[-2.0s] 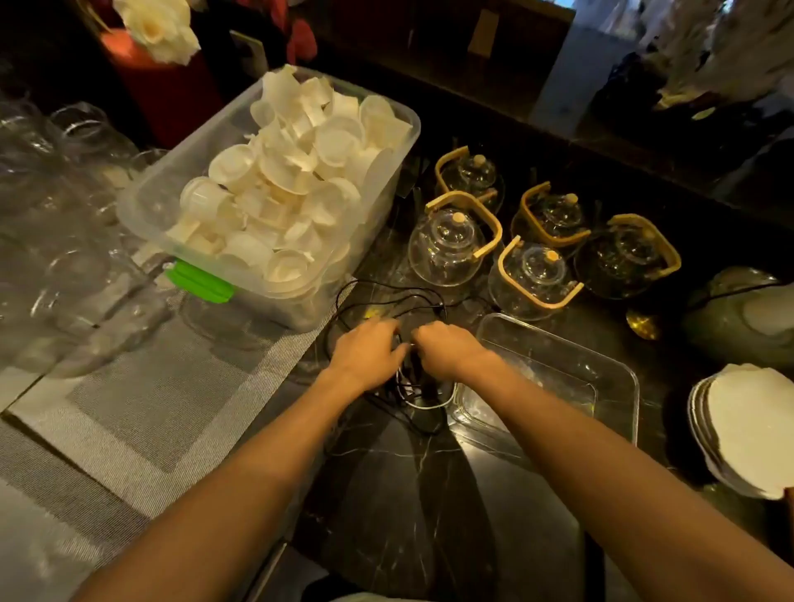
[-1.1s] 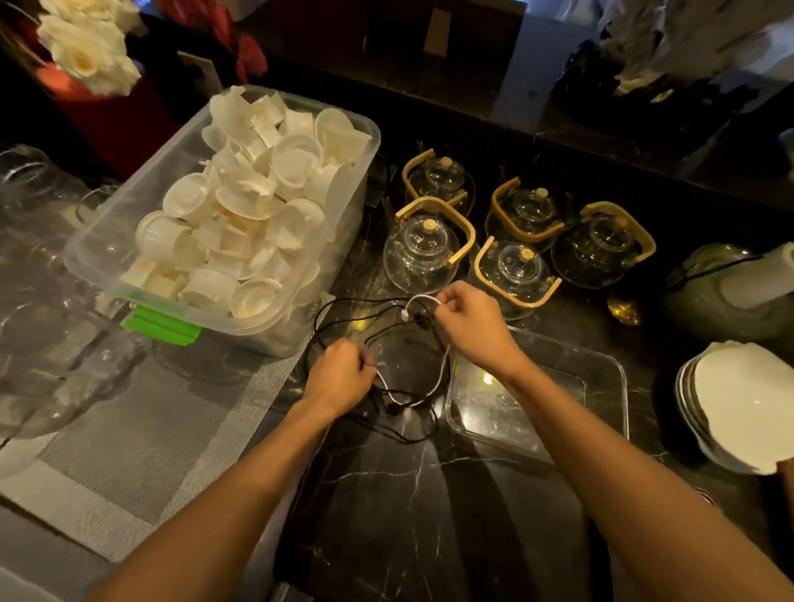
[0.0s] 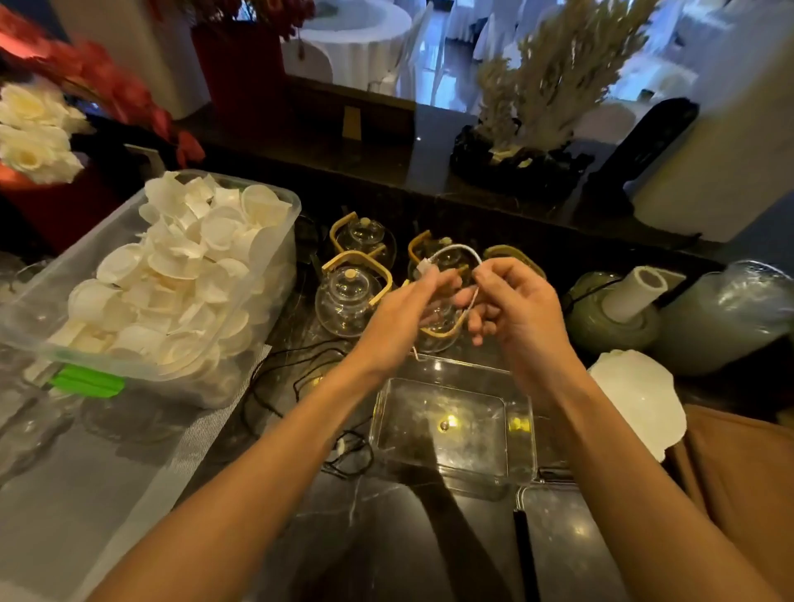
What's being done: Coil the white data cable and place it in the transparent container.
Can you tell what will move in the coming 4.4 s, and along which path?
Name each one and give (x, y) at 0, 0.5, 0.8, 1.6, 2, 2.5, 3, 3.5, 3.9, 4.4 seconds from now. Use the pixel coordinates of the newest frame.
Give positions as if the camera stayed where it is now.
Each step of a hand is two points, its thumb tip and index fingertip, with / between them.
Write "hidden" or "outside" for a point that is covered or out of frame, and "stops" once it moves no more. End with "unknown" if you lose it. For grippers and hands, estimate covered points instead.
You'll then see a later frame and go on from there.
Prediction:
white data cable: (462, 292) (526, 299) (485, 349) (444, 368) (448, 369) (453, 395) (476, 386) (479, 402) (481, 393) (483, 405)
left hand: (434, 271)/(461, 272) (532, 223)/(574, 229) (495, 274)/(542, 281) (440, 330)/(473, 345) (455, 322)/(482, 335) (463, 362)/(491, 388) (468, 350)/(452, 371) (479, 374)/(463, 397) (478, 365)/(484, 397) (483, 369)/(488, 404)
right hand: (479, 270)/(471, 277) (529, 325)/(521, 358) (481, 388)/(500, 419) (456, 357)/(451, 374) (463, 409)/(495, 440) (474, 351)/(477, 376) (472, 420)/(473, 425) (475, 408)/(459, 406) (482, 400)/(463, 399) (478, 399)/(462, 393)

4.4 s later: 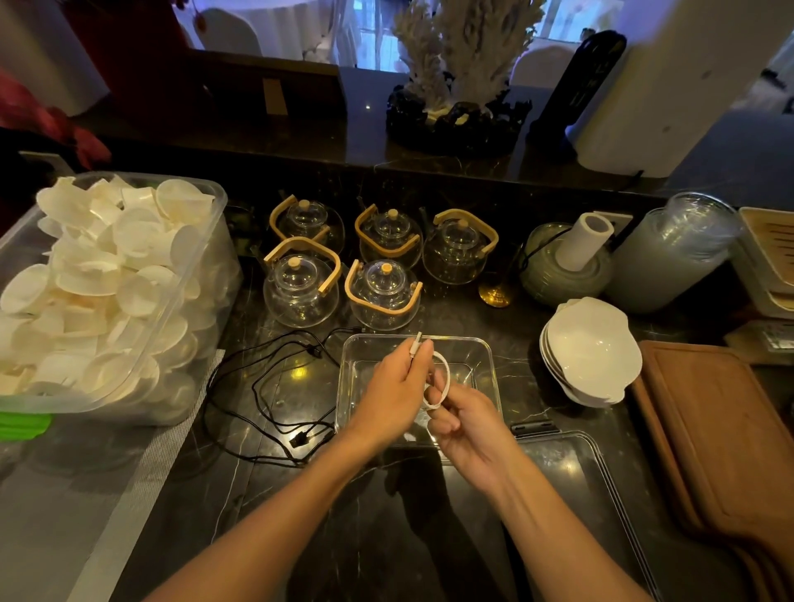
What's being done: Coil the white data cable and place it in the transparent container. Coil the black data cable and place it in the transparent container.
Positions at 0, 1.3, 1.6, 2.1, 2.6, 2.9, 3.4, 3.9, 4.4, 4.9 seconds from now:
white data cable: (437, 379) (441, 363) (445, 371) (425, 378) (430, 385) (423, 387) (406, 386) (400, 372) (395, 368) (374, 378)
left hand: (431, 343)/(441, 377) (432, 361)/(426, 386) (440, 349)/(441, 372) (420, 352)/(426, 382) (437, 374)/(448, 399) (433, 388)/(431, 395) (391, 395)/(393, 388) (377, 375)/(383, 364) (372, 369)/(378, 367) (348, 350)/(338, 327)
right hand: (432, 373)/(416, 370) (485, 342)/(474, 334) (451, 359)/(445, 367) (431, 382)/(416, 387) (441, 366)/(435, 371) (432, 371)/(421, 381) (407, 387)/(412, 371) (404, 369)/(403, 369) (397, 374)/(398, 369) (375, 358)/(375, 344)

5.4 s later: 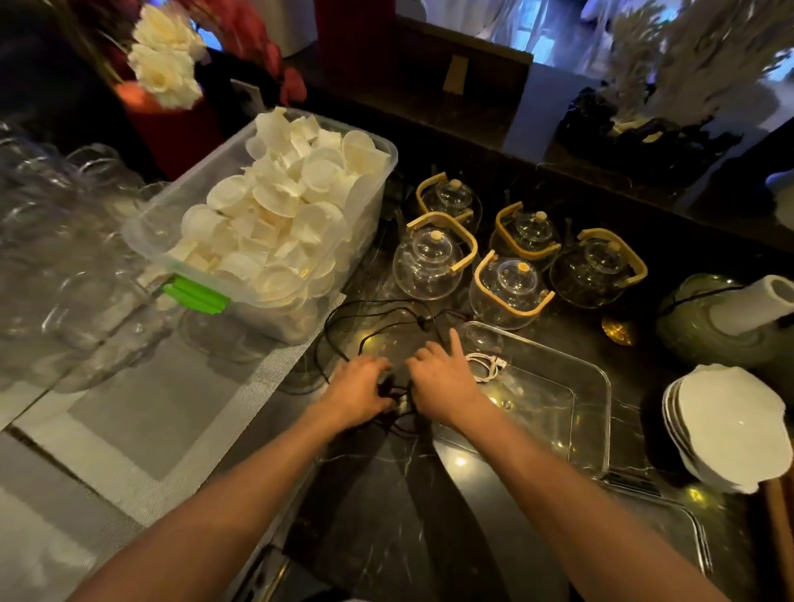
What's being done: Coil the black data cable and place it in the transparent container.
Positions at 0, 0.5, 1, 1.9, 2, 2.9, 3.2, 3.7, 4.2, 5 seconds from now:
black data cable: (397, 407) (391, 395) (426, 376) (513, 425) (513, 436) (485, 404) (513, 458) (538, 442) (548, 419) (541, 371)
left hand: (397, 402)/(392, 365) (402, 402)/(393, 372) (469, 260)/(491, 276) (582, 182)/(627, 220) (572, 217)/(611, 251) (523, 277)/(547, 310) (524, 277)/(550, 311) (525, 294)/(543, 327) (536, 328)/(547, 375) (544, 289)/(577, 321)
right hand: (418, 388)/(416, 368) (413, 366)/(408, 364) (472, 304)/(458, 306) (537, 341)/(544, 392) (542, 349)/(553, 386) (522, 333)/(503, 351) (511, 354)/(502, 400) (525, 365)/(532, 385) (535, 336)/(540, 356) (512, 366)/(513, 368)

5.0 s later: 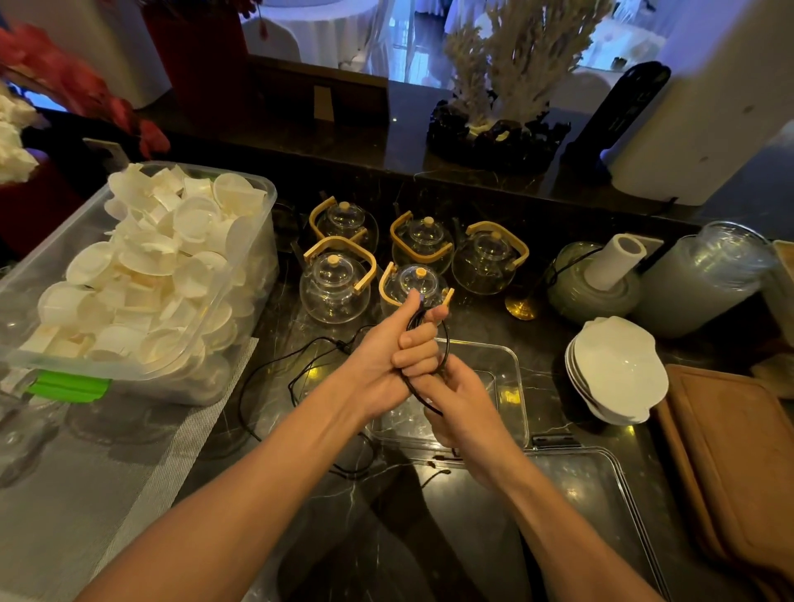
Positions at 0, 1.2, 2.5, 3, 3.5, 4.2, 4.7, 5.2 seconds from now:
black data cable: (428, 372) (433, 357) (455, 374) (449, 384) (444, 366) (437, 372) stops
left hand: (422, 294)/(454, 317) (437, 322)/(444, 350) (446, 338)/(472, 350) (445, 352)/(431, 373) (425, 325)/(404, 349) (435, 326)/(422, 346) (437, 331)/(432, 358) (428, 331)/(420, 352)
right hand: (410, 373)/(413, 373) (450, 316)/(458, 341) (464, 369)/(459, 373) (470, 327)/(454, 322) (492, 344)/(483, 345) (452, 368)/(440, 367) (429, 385)/(429, 374) (453, 361)/(429, 354)

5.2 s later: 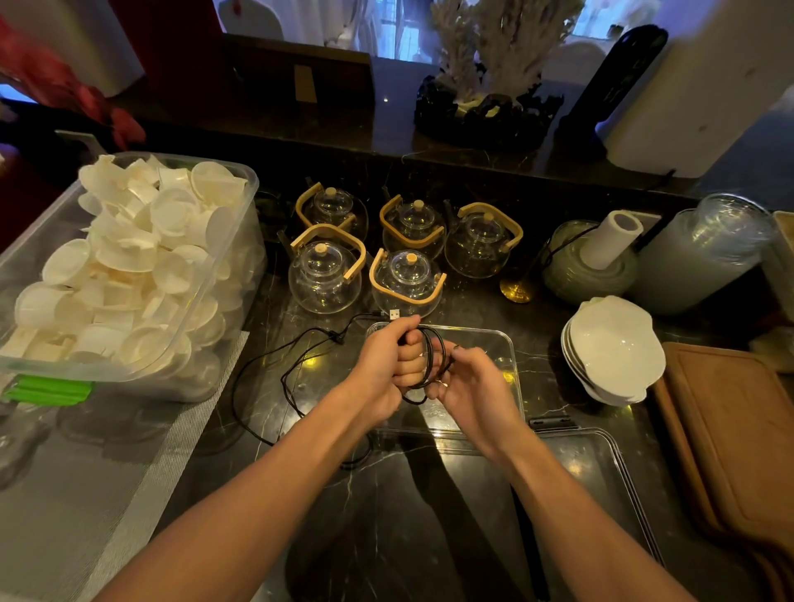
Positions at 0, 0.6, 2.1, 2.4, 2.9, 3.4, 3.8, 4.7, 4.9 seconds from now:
black data cable: (426, 362) (433, 361) (431, 366) (427, 369) (438, 367) (434, 375) (440, 374) (436, 365) (444, 369)
left hand: (418, 319)/(410, 341) (427, 315)/(423, 339) (427, 329)/(425, 350) (418, 333)/(416, 350) (431, 328)/(425, 352) (425, 329)/(430, 355) (432, 334)/(438, 354) (429, 330)/(431, 352) (432, 329)/(441, 351)
right hand: (444, 348)/(421, 342) (444, 354)/(431, 353) (427, 364)/(430, 340) (450, 338)/(444, 332) (458, 337)/(450, 341) (440, 370)/(428, 375) (448, 365)/(427, 365) (485, 314)/(473, 309) (472, 332)/(467, 333)

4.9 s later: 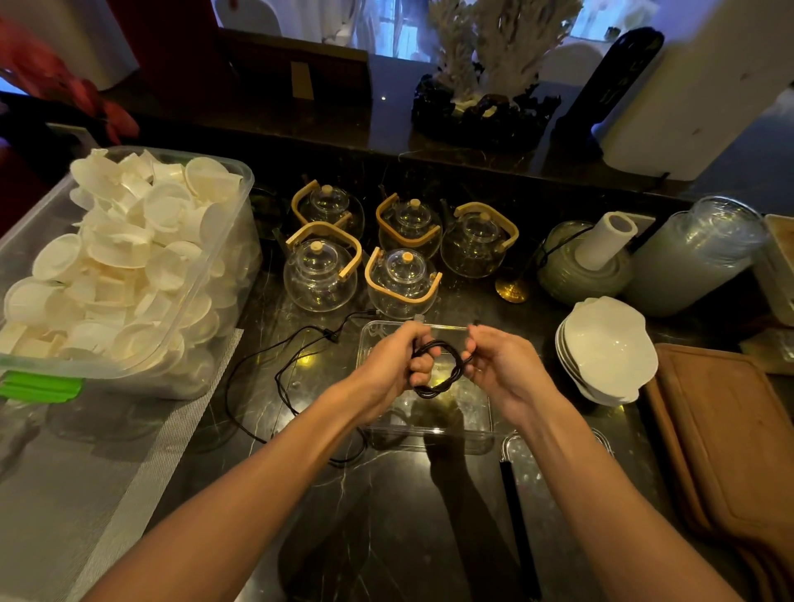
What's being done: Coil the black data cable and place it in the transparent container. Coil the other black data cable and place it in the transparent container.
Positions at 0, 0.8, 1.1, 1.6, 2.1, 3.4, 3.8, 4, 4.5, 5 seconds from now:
black data cable: (438, 369) (420, 367) (423, 375) (425, 378) (419, 385) (442, 364) (439, 365) (439, 364) (439, 364) (423, 379)
left hand: (427, 328)/(436, 350) (421, 334)/(429, 345) (426, 326)/(431, 361) (426, 332)/(435, 361) (427, 344)/(439, 361) (434, 356)/(434, 361) (421, 361)/(427, 363) (418, 364)/(420, 361) (423, 357)/(423, 356) (341, 330)/(337, 317)
right hand: (467, 331)/(462, 333) (433, 356)/(426, 351) (443, 359)/(432, 354) (426, 365)/(425, 353) (435, 374)/(430, 365) (462, 352)/(464, 357) (457, 357)/(460, 360) (455, 361)/(467, 357) (455, 354)/(456, 352) (370, 340)/(373, 311)

